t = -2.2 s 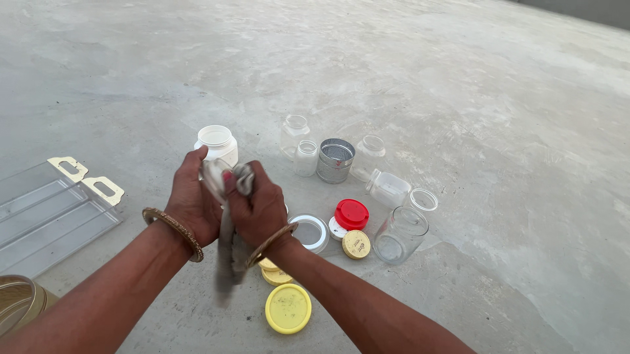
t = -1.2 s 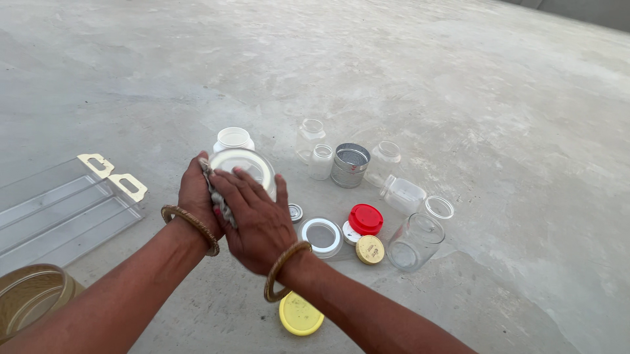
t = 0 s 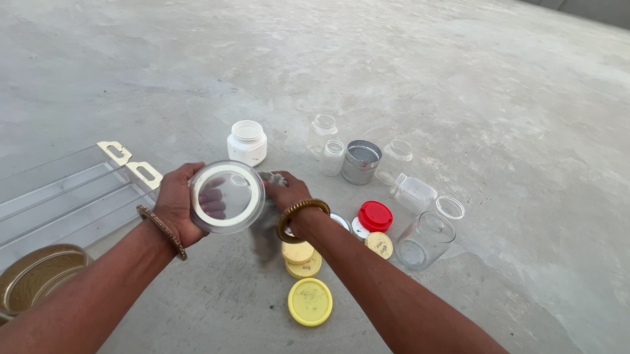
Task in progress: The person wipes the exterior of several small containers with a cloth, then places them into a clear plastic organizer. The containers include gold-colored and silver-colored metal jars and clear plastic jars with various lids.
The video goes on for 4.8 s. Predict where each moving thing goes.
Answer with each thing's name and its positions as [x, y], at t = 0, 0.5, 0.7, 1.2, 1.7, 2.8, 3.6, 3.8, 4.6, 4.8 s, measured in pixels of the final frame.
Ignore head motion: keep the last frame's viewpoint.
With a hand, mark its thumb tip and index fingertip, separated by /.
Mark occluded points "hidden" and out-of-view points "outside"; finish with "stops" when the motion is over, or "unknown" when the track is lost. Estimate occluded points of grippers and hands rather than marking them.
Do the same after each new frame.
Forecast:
grey cloth: [267, 221] [220, 229] [217, 238] [192, 252] [168, 265] [135, 318] [159, 308] [168, 315] [162, 304] [164, 303]
clear lid with gold ring: [226, 197] [216, 218] [210, 226] [176, 238] [180, 232] [102, 233] [166, 212] [179, 218] [192, 230] [192, 230]
hammered gold jar: [44, 280] [44, 280] [44, 280] [44, 280] [44, 280] [72, 285] [173, 246] [196, 243] [210, 252] [210, 251]
left hand: [202, 164]/[218, 179] [202, 185]/[214, 197] [195, 196]/[202, 205] [162, 218]/[191, 214] [141, 243]/[152, 254] [99, 297]/[58, 300] [158, 270]/[160, 261] [173, 263]/[177, 253] [147, 266]/[146, 271] [150, 266]/[149, 270]
right hand: [265, 183]/[268, 175] [238, 159]/[222, 183] [206, 173]/[207, 194] [166, 293]/[159, 204] [176, 279]/[165, 198] [74, 281]/[92, 199] [157, 250]/[158, 183] [184, 253]/[167, 189] [201, 263]/[172, 210] [203, 263]/[174, 213]

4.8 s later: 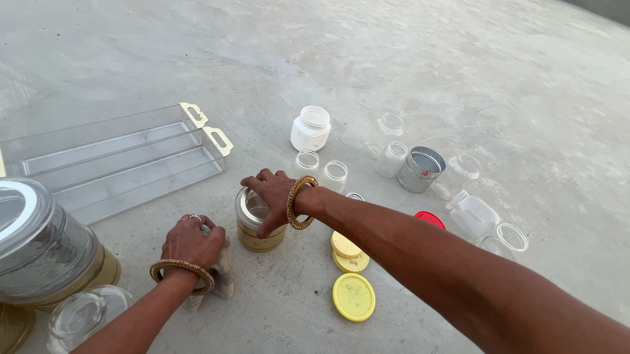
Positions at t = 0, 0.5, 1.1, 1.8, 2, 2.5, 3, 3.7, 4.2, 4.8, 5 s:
grey cloth: [222, 267] [223, 271] [230, 274] [238, 265] [237, 262] [241, 263] [243, 266] [239, 269] [249, 275] [252, 270] [249, 268]
clear lid with gold ring: [259, 206] [256, 211] [257, 204] [266, 172] [274, 178] [265, 176] [268, 172] [265, 180] [280, 185] [290, 189] [285, 182]
hammered gold jar: [261, 228] [258, 232] [251, 229] [244, 196] [246, 196] [240, 196] [243, 198] [240, 200] [254, 207] [264, 204] [260, 202]
left hand: [216, 231]/[212, 234] [216, 240]/[223, 229] [219, 211]/[222, 230] [211, 172]/[247, 184] [217, 181]/[243, 190] [208, 182]/[236, 191] [206, 176]/[240, 185] [207, 180]/[232, 190] [221, 181]/[248, 191] [229, 182]/[249, 190] [223, 179]/[248, 189]
right hand: [265, 241]/[244, 185] [262, 247]/[236, 191] [262, 240]/[241, 183] [262, 210]/[250, 141] [254, 199]/[262, 140] [243, 166]/[272, 145] [258, 203]/[256, 138] [253, 188]/[257, 132] [278, 228]/[249, 158] [259, 166]/[281, 177] [265, 195]/[283, 134]

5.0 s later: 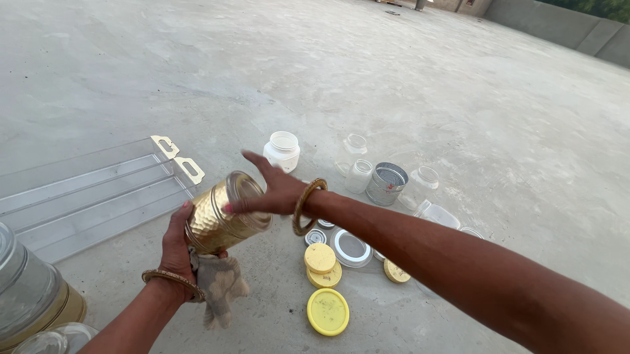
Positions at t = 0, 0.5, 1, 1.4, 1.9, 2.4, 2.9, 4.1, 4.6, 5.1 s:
clear lid with gold ring: [249, 200] [248, 197] [257, 202] [244, 196] [250, 199] [261, 205] [251, 198] [241, 188] [223, 173] [190, 166]
hammered gold jar: [220, 217] [223, 217] [229, 218] [218, 219] [224, 223] [231, 220] [226, 219] [216, 212] [199, 205] [180, 201]
left hand: [188, 201]/[215, 209] [192, 197]/[224, 205] [199, 201]/[222, 208] [185, 201]/[215, 209] [194, 202]/[227, 210] [202, 205]/[224, 215] [192, 196]/[227, 208] [183, 197]/[210, 204] [158, 194]/[197, 193] [124, 198]/[186, 189]
right hand: [228, 211]/[245, 155] [255, 240]/[219, 173] [223, 186]/[258, 184] [241, 239]/[221, 163] [251, 241]/[222, 174] [231, 184]/[259, 202] [265, 249]/[217, 180] [227, 202]/[251, 163] [202, 201]/[229, 154] [187, 200]/[227, 130]

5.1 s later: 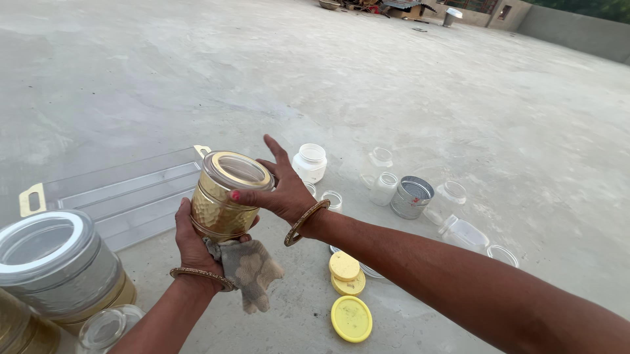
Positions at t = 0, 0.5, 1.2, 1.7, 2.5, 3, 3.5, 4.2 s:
grey cloth: [249, 270] [222, 290] outside outside outside [5, 350] outside outside
clear lid with gold ring: [238, 171] [226, 171] [185, 188] [161, 196] [149, 206] [162, 208] [150, 209] [96, 221]
hammered gold jar: [227, 202] [211, 208] [164, 233] [138, 244] [128, 255] [143, 254] [129, 255] [76, 259]
silver jar with clear lid: [61, 264] [61, 264] [61, 264] [61, 264] [78, 259] [76, 258] [46, 221] outside
left hand: [182, 196]/[231, 191] [167, 199]/[224, 198] [89, 276]/[86, 279] [64, 288]/outside [103, 276]/[35, 213] [87, 275]/[32, 238] [58, 244]/outside outside
right hand: [237, 199]/[269, 140] [219, 200]/[253, 148] [176, 222]/[212, 155] [157, 237]/[186, 156] [150, 250]/[177, 162] [162, 249]/[185, 165] [146, 253]/[174, 170] [87, 270]/[130, 179]

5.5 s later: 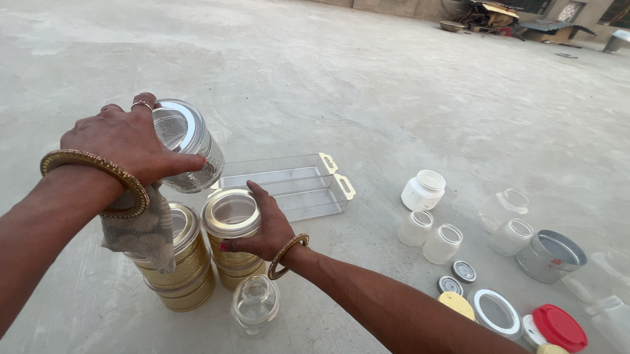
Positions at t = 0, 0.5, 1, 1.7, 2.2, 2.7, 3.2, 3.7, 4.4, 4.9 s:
grey cloth: [141, 232] [159, 227] [206, 233] [262, 248] [251, 242] [224, 231] [206, 231] [201, 249] [189, 269] [199, 248]
clear lid with gold ring: [232, 211] [235, 213] [235, 213] [235, 213] [235, 213] [235, 213] [235, 213] [235, 213] [226, 213] [284, 176]
hammered gold jar: [234, 236] [246, 236] [246, 236] [246, 236] [246, 236] [246, 236] [246, 236] [246, 236] [232, 240] [262, 200]
silver jar with clear lid: [184, 147] [207, 146] [275, 158] [362, 194] [333, 213] [306, 219] [297, 227] [301, 232] stops
left hand: [204, 170]/[142, 108] [223, 169]/[169, 108] [273, 183]/[233, 116] [335, 212]/[293, 155] [281, 187]/[262, 183] [239, 167]/[226, 169] [220, 162]/[207, 167] [212, 189]/[198, 196] [189, 255]/[174, 231] [186, 220]/[175, 211]
right hand: [221, 251]/[250, 183] [240, 236]/[260, 169] [265, 215]/[289, 126] [304, 229]/[334, 146] [296, 249]/[323, 184] [279, 255]/[306, 206] [281, 261]/[305, 215] [305, 245]/[300, 198] [217, 253]/[227, 186] [277, 179]/[281, 173]

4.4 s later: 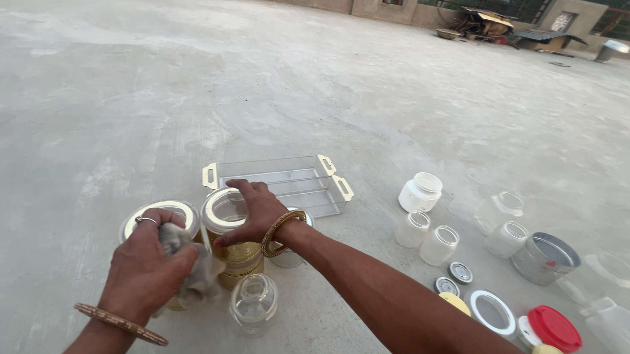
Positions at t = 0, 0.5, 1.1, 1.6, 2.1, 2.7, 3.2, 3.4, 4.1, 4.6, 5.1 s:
grey cloth: [192, 264] [203, 241] [259, 214] [299, 220] [288, 230] [293, 248] [309, 256] [307, 254] [308, 259] [307, 254] [294, 260]
clear lid with gold ring: [228, 209] [286, 174] [318, 185] [317, 186] [332, 188] [334, 193] [351, 196] [350, 195] [344, 198] [340, 197] [333, 198]
hammered gold jar: [234, 236] [264, 197] [303, 213] [311, 210] [316, 215] [323, 223] [340, 228] [339, 227] [334, 229] [331, 230] [327, 232]
left hand: [193, 249]/[178, 226] [191, 214]/[180, 205] [266, 195]/[254, 186] [320, 240]/[301, 194] [302, 233]/[293, 218] [319, 216]/[298, 204] [327, 220]/[320, 213] [324, 222]/[320, 216] [320, 216]/[315, 219] [334, 212]/[318, 227] [317, 225]/[307, 237]
right hand: [220, 248]/[230, 183] [279, 176]/[283, 170] [315, 183]/[312, 192] [317, 183]/[314, 196] [329, 186]/[325, 199] [333, 195]/[335, 193] [351, 197]/[348, 198] [350, 196]/[346, 199] [343, 198]/[340, 208] [335, 198]/[335, 211] [330, 199]/[328, 209]

